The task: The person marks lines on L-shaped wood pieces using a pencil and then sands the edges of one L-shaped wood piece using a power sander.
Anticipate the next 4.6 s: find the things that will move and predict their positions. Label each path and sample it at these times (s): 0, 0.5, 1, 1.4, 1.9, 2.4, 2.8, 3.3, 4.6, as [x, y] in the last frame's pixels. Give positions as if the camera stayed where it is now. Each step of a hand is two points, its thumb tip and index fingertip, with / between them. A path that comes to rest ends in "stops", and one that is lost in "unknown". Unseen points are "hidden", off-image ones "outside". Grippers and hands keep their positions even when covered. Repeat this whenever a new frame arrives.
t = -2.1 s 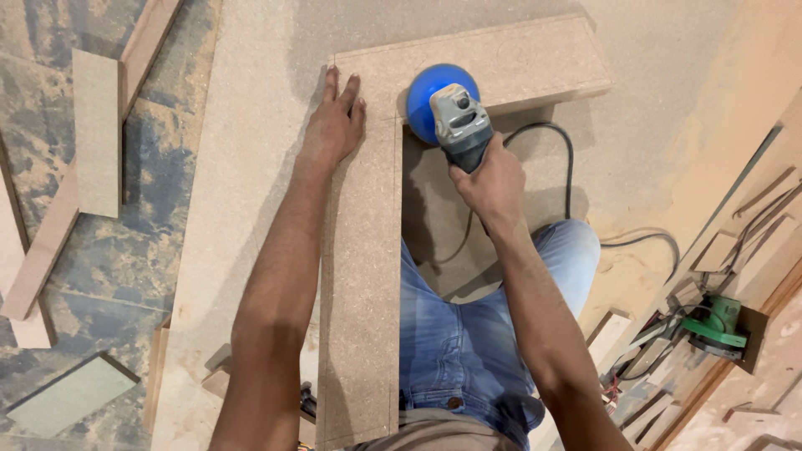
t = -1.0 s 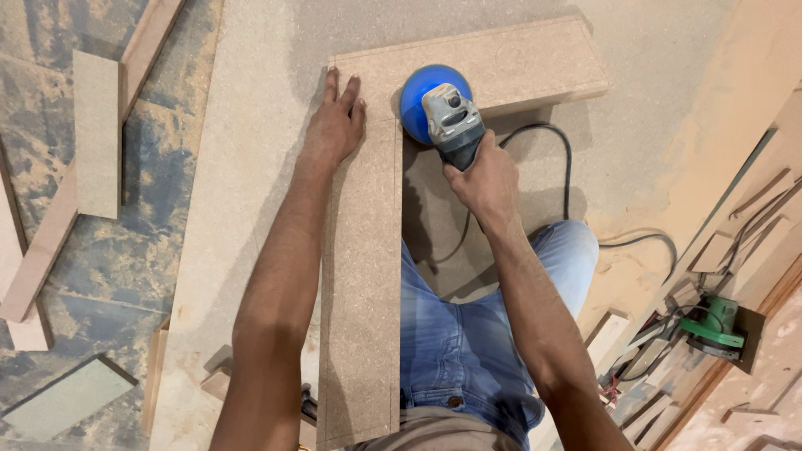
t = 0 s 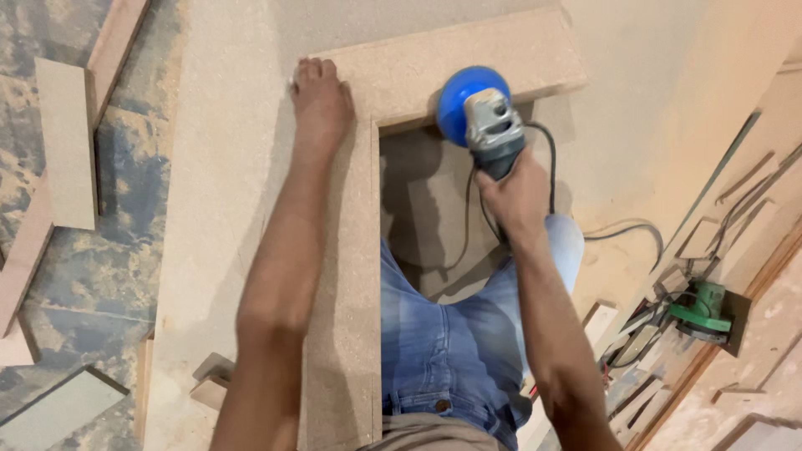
power sander with blue disc: [493, 130] [441, 139] [432, 136] [429, 139] [529, 132] [440, 145] [510, 134] [548, 123] [544, 117]
L-shaped wood piece: [355, 160] [355, 153] [354, 152] [354, 152] [353, 151] [352, 147] [348, 145] [344, 146] [344, 135]
left hand: [344, 82]/[329, 62] [353, 76]/[348, 52] [350, 76]/[346, 53] [350, 76]/[346, 53] [351, 76]/[348, 51] [351, 71]/[348, 48] [351, 69]/[349, 44] [348, 65]/[345, 42] [350, 62]/[347, 37]
right hand: [478, 172]/[509, 154] [432, 174]/[461, 154] [423, 172]/[451, 152] [422, 174]/[450, 156] [508, 163]/[536, 153] [437, 180]/[465, 158] [494, 164]/[523, 148] [528, 155]/[554, 139] [530, 145]/[553, 132]

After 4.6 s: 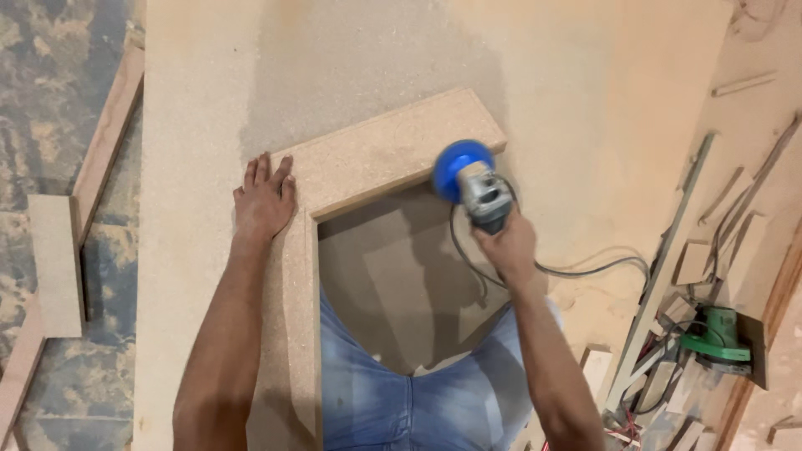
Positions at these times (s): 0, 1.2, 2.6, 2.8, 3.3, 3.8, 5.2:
power sander with blue disc: [484, 195] [410, 213] [432, 202] [383, 202] [356, 209] [553, 160] [345, 196]
L-shaped wood piece: [296, 243] [309, 237] [308, 243] [308, 247] [308, 249] [299, 250] [314, 249]
left hand: [289, 179]/[286, 155] [303, 171]/[298, 148] [296, 176]/[293, 154] [293, 177]/[290, 156] stops
right hand: [475, 224]/[497, 207] [407, 249]/[429, 222] [426, 240]/[454, 215] [386, 245]/[412, 216] [366, 249]/[391, 221] [536, 194]/[562, 176] [359, 237]/[383, 200]

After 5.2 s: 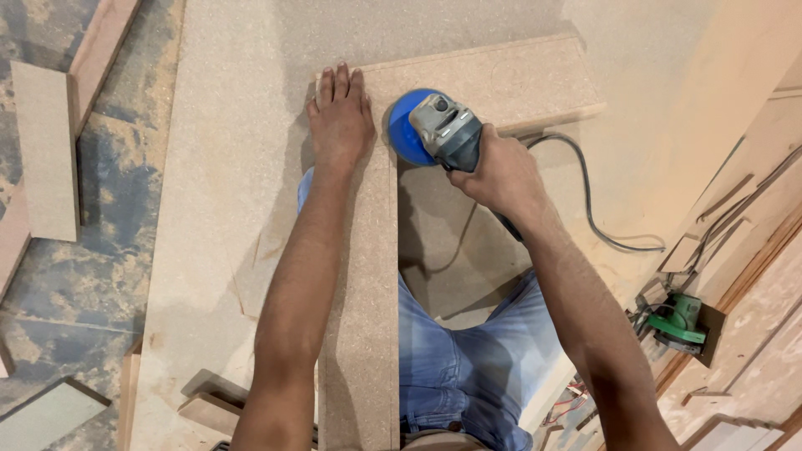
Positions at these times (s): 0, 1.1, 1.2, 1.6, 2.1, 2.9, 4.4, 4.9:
power sander with blue disc: [447, 132] [579, 103] [524, 108] [452, 117] [448, 123] [677, 109] [452, 153] [667, 132]
L-shaped wood piece: [373, 180] [366, 179] [365, 178] [367, 179] [366, 179] [355, 179] [355, 176] [346, 173]
left hand: [365, 97]/[354, 70] [361, 97]/[352, 68] [361, 95]/[351, 67] [362, 98]/[352, 70] [361, 98]/[352, 71] [355, 95]/[348, 68] [352, 95]/[344, 69] [344, 91]/[338, 65]
right hand: [456, 179]/[485, 145] [572, 147]/[594, 120] [529, 152]/[549, 116] [473, 162]/[494, 121] [471, 167]/[491, 130] [654, 146]/[690, 130] [459, 196]/[485, 163] [635, 155]/[662, 145]

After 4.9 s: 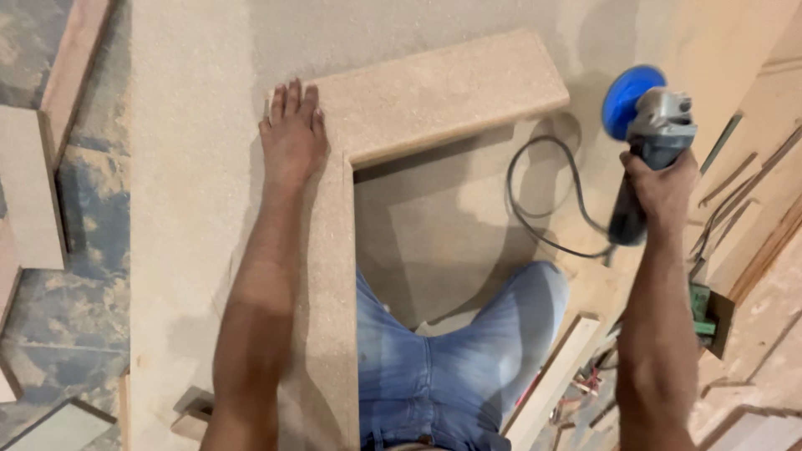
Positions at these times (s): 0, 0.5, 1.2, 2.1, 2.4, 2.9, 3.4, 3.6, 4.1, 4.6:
power sander with blue disc: [659, 128] [597, 159] [597, 248] [526, 201] [513, 184] [504, 180] [502, 181] [499, 184] [569, 169] [773, 165]
L-shaped wood piece: [327, 194] [327, 182] [336, 260] outside outside outside outside outside [428, 450] [430, 405]
left hand: [317, 113]/[310, 87] [348, 231]/[306, 181] [283, 337]/[284, 298] outside outside outside outside outside outside outside
right hand: [626, 154]/[655, 142] [563, 178]/[580, 166] [551, 272]/[568, 255] [505, 239]/[547, 221] [497, 224]/[542, 201] [490, 219]/[535, 197] [489, 223]/[534, 199] [487, 224]/[530, 202] [547, 209]/[591, 186] [723, 188]/[750, 175]

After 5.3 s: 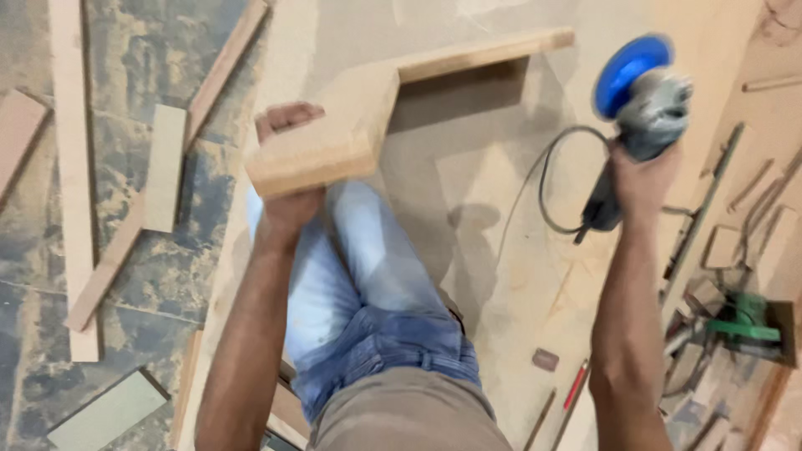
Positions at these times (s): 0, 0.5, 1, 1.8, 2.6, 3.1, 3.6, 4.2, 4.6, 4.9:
power sander with blue disc: [650, 115] [439, 138] [421, 137] [504, 129] [479, 164] [438, 169] [413, 166] [409, 167] [483, 168] [579, 157]
L-shaped wood piece: [352, 99] [320, 123] [315, 127] [327, 129] [338, 170] [318, 158] [334, 190] [335, 189] [336, 195] [332, 203]
left hand: [331, 147]/[310, 124] [279, 217]/[260, 205] [271, 220]/[260, 207] [237, 237]/[244, 218] [296, 305]/[290, 294] [279, 309]/[266, 263] [283, 325]/[280, 313] [290, 318]/[284, 306] [274, 331]/[274, 317] [261, 339]/[262, 329]
right hand: [611, 144]/[656, 119] [431, 168]/[454, 150] [420, 169]/[441, 144] [495, 162]/[521, 135] [462, 189]/[485, 174] [421, 196]/[449, 179] [411, 196]/[433, 178] [410, 198]/[430, 177] [477, 200]/[497, 178] [561, 177]/[578, 170]

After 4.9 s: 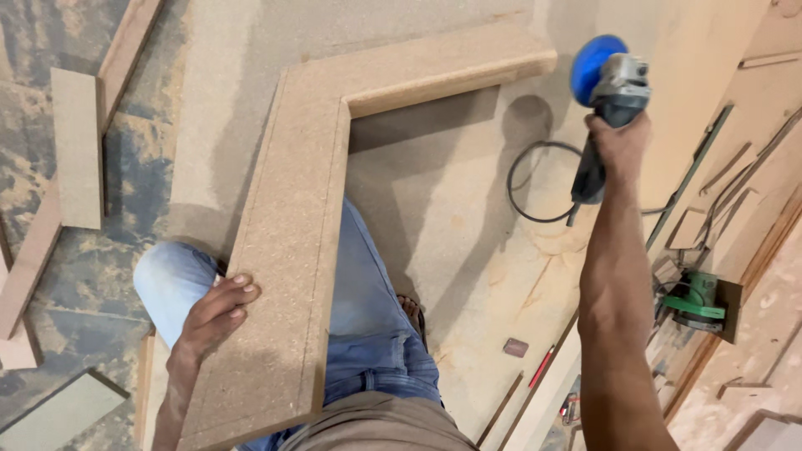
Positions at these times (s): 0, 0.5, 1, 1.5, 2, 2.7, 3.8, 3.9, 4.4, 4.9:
power sander with blue disc: [619, 90] [601, 103] [557, 101] [439, 128] [425, 126] [568, 116] [421, 97] [418, 95] [484, 92] [576, 85]
L-shaped wood piece: [307, 145] [331, 148] [334, 136] [348, 135] stops
left hand: [243, 312]/[241, 307] [288, 351]/[310, 316] [322, 177]/[323, 146] [337, 129]/[326, 103] [338, 130]/[327, 104] [336, 134]/[327, 107] stops
right hand: [591, 116]/[613, 107] [565, 122]/[579, 114] [522, 129]/[553, 114] [433, 160]/[456, 135] [421, 158]/[446, 129] [550, 143]/[575, 122] [423, 139]/[453, 114] [421, 138]/[451, 113] [484, 132]/[505, 102] [556, 121]/[590, 92]

